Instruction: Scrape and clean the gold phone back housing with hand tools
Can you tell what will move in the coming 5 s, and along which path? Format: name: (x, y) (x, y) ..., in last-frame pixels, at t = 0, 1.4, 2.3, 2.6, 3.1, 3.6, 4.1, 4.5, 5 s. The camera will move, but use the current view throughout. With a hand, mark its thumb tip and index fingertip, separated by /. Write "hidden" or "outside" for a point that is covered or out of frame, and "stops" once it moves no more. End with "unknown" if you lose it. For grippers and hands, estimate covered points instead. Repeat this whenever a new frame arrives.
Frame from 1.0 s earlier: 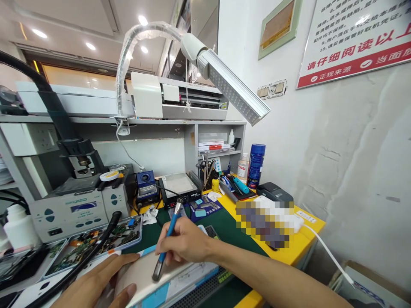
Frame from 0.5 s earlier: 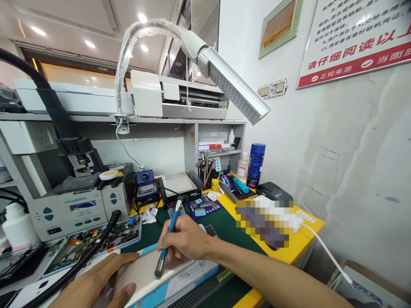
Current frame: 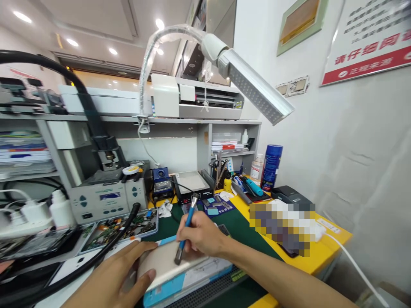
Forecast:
gold phone back housing: (170, 259) (169, 261) (169, 260) (169, 261) (170, 253) (160, 262) (154, 262) stops
blue-handled scraper tool: (186, 229) (183, 230) (184, 229) (183, 232) (200, 205) (185, 228) (184, 235) (180, 241) (181, 242)
left hand: (152, 268)/(157, 249) (150, 269)/(159, 249) (151, 268)/(158, 249) (149, 278)/(152, 245) (156, 256)/(152, 266) (157, 262)/(152, 280) (156, 262)/(144, 280) (156, 261)/(145, 279) (156, 262)/(140, 280)
right hand: (176, 239)/(181, 242) (172, 238)/(179, 246) (171, 240)/(178, 246) (170, 239)/(177, 244) (181, 208)/(183, 218) (162, 238)/(163, 245) (159, 243)/(158, 254) (155, 248)/(153, 257) (157, 248)/(155, 259)

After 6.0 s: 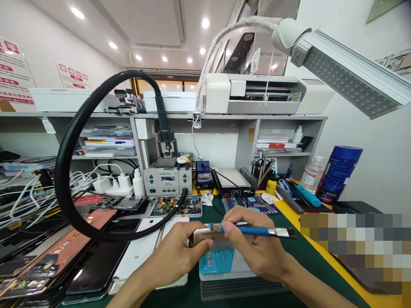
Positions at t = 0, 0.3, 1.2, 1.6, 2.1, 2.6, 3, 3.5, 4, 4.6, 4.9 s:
blue-handled scraper tool: (253, 230) (250, 230) (252, 230) (252, 229) (252, 228) (252, 229) (249, 229) (247, 230) (242, 231) (242, 231) (245, 231)
right hand: (226, 226)/(226, 235) (226, 226)/(226, 234) (226, 227)/(225, 235) (226, 228)/(225, 235) (226, 226)/(225, 234) (226, 226)/(224, 233) (225, 227)/(223, 230) (224, 230)/(222, 232) (220, 232)/(216, 234) stops

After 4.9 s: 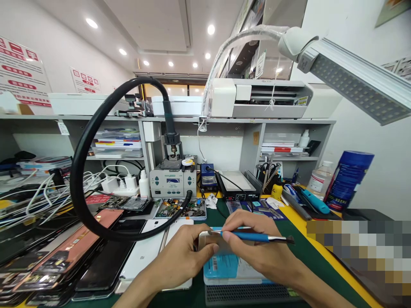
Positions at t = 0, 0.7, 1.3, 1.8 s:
gold phone back housing: (222, 244) (207, 240) stops
blue-handled scraper tool: (252, 236) (245, 259) (239, 272) (237, 274)
left hand: (219, 246)/(210, 254) (218, 246)/(202, 251) (219, 245)/(203, 252) (217, 244)/(205, 253)
right hand: (226, 234)/(223, 238) (224, 249)/(218, 246) (225, 256)/(217, 257) (223, 257)/(215, 259)

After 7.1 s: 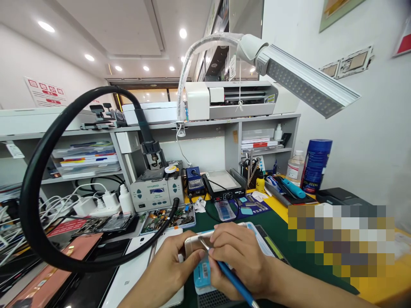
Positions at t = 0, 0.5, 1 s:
gold phone back housing: (196, 245) (212, 239) (200, 252)
blue-handled scraper tool: (229, 274) (249, 201) (206, 227)
left hand: (205, 250)/(195, 262) (199, 234)/(197, 227) (192, 234)/(192, 235)
right hand: (216, 260)/(212, 265) (229, 198)/(230, 204) (194, 241)/(199, 248)

